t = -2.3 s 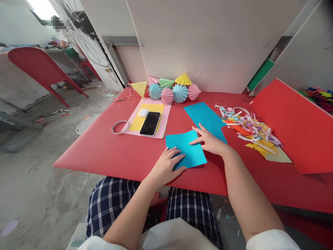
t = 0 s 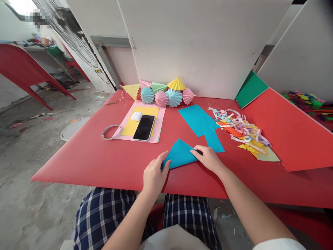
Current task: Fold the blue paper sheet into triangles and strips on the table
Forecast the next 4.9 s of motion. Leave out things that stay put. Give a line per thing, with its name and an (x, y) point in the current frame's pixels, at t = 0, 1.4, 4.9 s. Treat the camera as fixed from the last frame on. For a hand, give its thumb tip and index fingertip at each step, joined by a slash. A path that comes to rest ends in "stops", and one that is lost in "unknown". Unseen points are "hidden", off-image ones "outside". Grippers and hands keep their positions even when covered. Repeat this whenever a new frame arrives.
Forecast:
left hand: (168, 160)/(167, 153) (170, 163)/(173, 157) (235, 217)/(243, 216)
right hand: (192, 150)/(196, 156) (191, 150)/(189, 149) (191, 151)/(188, 149)

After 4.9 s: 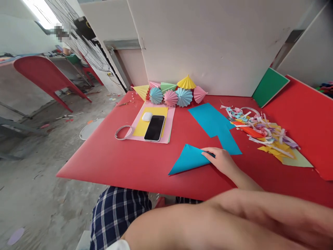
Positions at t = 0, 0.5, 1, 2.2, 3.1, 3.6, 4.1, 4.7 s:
blue square paper sheet: (190, 159) (190, 159) (190, 158) (190, 167) (193, 166) stops
right hand: (204, 152)/(200, 150) (204, 153)/(200, 150) (204, 152)/(200, 150) (205, 161)/(201, 159) (211, 162)/(208, 159) stops

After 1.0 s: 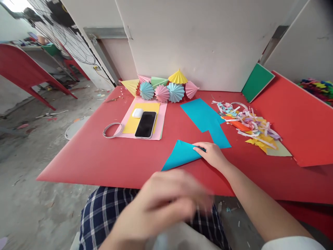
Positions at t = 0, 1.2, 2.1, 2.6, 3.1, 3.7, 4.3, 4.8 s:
blue square paper sheet: (182, 154) (182, 163) (185, 162) stops
right hand: (195, 147)/(191, 146) (196, 156)/(193, 154) (202, 156)/(199, 154) stops

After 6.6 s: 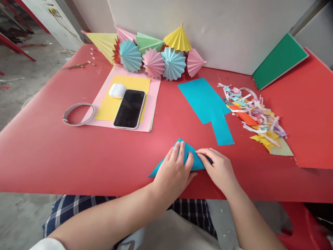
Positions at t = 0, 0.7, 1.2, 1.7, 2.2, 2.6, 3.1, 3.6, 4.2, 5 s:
left hand: (195, 171)/(191, 153) (195, 171)/(190, 154) (195, 171)/(192, 152) (195, 171)/(189, 156) (197, 187)/(195, 170) (198, 196)/(196, 178) (199, 197)/(196, 176) (202, 213)/(207, 184) (197, 209)/(192, 188) (195, 212)/(190, 189)
right hand: (201, 155)/(196, 154) (199, 148)/(188, 145) (188, 141)/(179, 140) (183, 144)/(179, 140) (181, 150)/(179, 140) (181, 151)/(179, 140) (182, 155)/(180, 140) (184, 164)/(180, 139) (184, 166)/(179, 140) (185, 169)/(180, 141)

